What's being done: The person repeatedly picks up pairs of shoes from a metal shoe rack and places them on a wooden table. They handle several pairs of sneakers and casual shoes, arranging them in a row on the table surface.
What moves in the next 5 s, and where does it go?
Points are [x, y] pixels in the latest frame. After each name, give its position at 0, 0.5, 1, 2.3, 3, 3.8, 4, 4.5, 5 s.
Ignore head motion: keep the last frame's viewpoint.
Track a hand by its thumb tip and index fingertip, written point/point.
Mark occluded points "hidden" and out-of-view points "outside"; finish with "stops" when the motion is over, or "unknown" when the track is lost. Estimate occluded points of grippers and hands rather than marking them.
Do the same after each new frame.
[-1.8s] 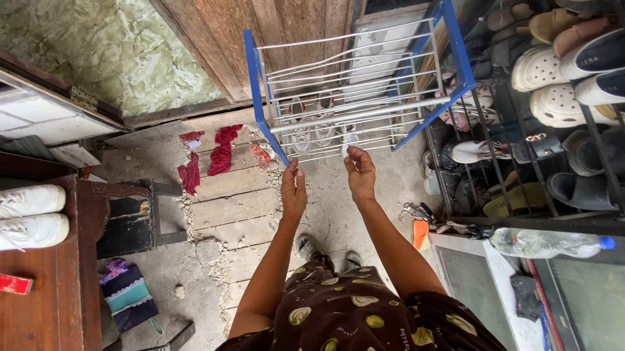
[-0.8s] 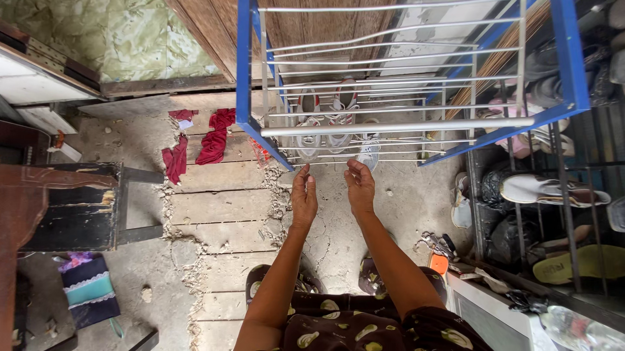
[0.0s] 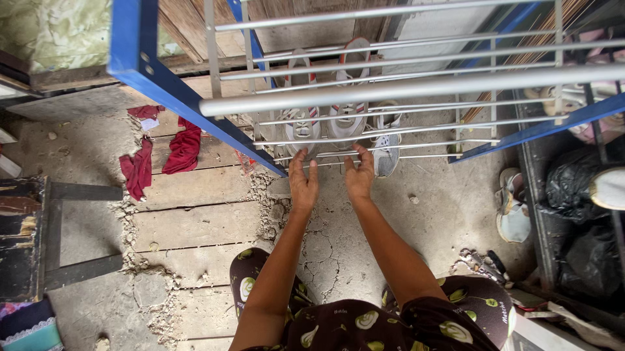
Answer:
white sneaker with red stripes and orange-blue heel: [302, 107] [309, 122] [311, 136] [314, 144] [283, 171] [102, 230] outside outside outside
white sneaker with red stripes and red heel: [351, 93] [354, 113] [350, 135] [348, 139] [329, 165] [207, 192] [119, 238] outside outside
left hand: [313, 161]/[305, 150] [312, 159]/[299, 147] [318, 174]/[289, 148] [303, 165]/[292, 150] [282, 197]/[270, 177] [187, 234]/[165, 212] [138, 267]/[110, 248] outside outside
right hand: [345, 158]/[353, 147] [347, 147]/[367, 134] [353, 165]/[378, 149] [353, 156]/[368, 146] [345, 191]/[362, 181] [298, 193]/[314, 174] [264, 202]/[276, 181] [141, 243]/[150, 217] outside/[0, 283]

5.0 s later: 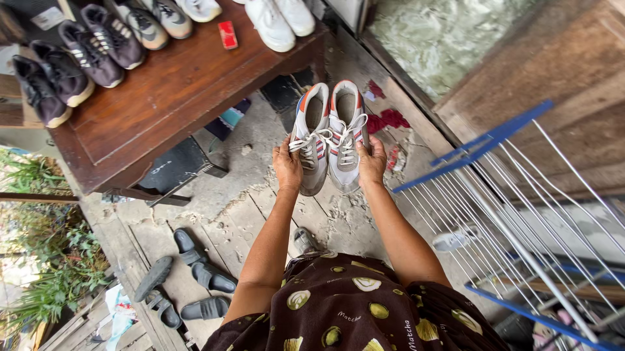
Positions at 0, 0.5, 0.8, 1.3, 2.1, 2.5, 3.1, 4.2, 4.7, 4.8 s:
white sneaker with red stripes and orange-blue heel: [311, 139] [243, 115] [218, 99] [193, 74] [183, 67] [171, 49] [174, 51] [165, 51] stops
white sneaker with red stripes and red heel: [346, 136] [277, 106] [250, 87] [220, 59] [205, 51] [201, 43] stops
small red box: [228, 35] [228, 35] [228, 35] [228, 35] [228, 35] [228, 35] [225, 29] [178, 34] [156, 80] [148, 75]
left hand: [296, 146]/[289, 136] [241, 130]/[232, 122] [220, 118]/[211, 112] [199, 101]/[189, 97] [191, 96]/[183, 88] [195, 68]/[180, 55] [198, 58]/[179, 48] [168, 75]/[150, 68] [143, 108]/[128, 104] [144, 107]/[129, 102]
right hand: [358, 143]/[365, 136] [301, 117]/[307, 108] [278, 99]/[283, 91] [248, 76]/[251, 69] [235, 69]/[237, 66] [238, 58]/[244, 54] [241, 54]/[251, 46] [203, 57]/[205, 50] [183, 93]/[182, 84] [181, 89]/[178, 80]

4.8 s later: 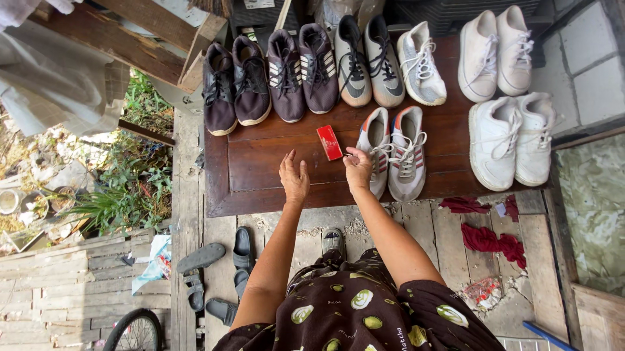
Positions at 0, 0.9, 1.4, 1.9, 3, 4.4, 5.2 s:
white sneaker with red stripes and orange-blue heel: [374, 151] [372, 152] [405, 154] [408, 153] [409, 134] stops
white sneaker with red stripes and red heel: [407, 154] [400, 148] [436, 148] [440, 148] [445, 133] stops
small red box: [330, 142] [316, 142] stops
left hand: [303, 162]/[293, 150] [357, 162]/[345, 148] [385, 165]/[379, 151] [391, 161]/[385, 149] [400, 175]/[397, 158] [482, 310]/[488, 292] outside
right hand: [344, 158]/[348, 148] [390, 168]/[420, 151] [427, 170]/[457, 158] [425, 169]/[447, 157] [444, 195]/[461, 189] outside outside

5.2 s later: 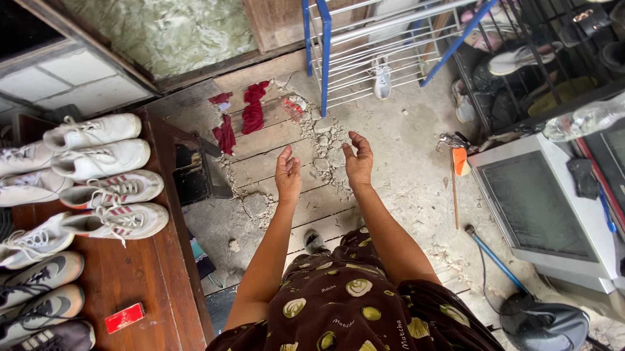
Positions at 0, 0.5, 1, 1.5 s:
left hand: [298, 160]/[290, 149] [343, 134]/[336, 121] [400, 95]/[394, 82] [416, 79]/[409, 67]
right hand: [344, 145]/[349, 135] [394, 121]/[400, 111] [448, 87]/[455, 76] [464, 69]/[471, 59]

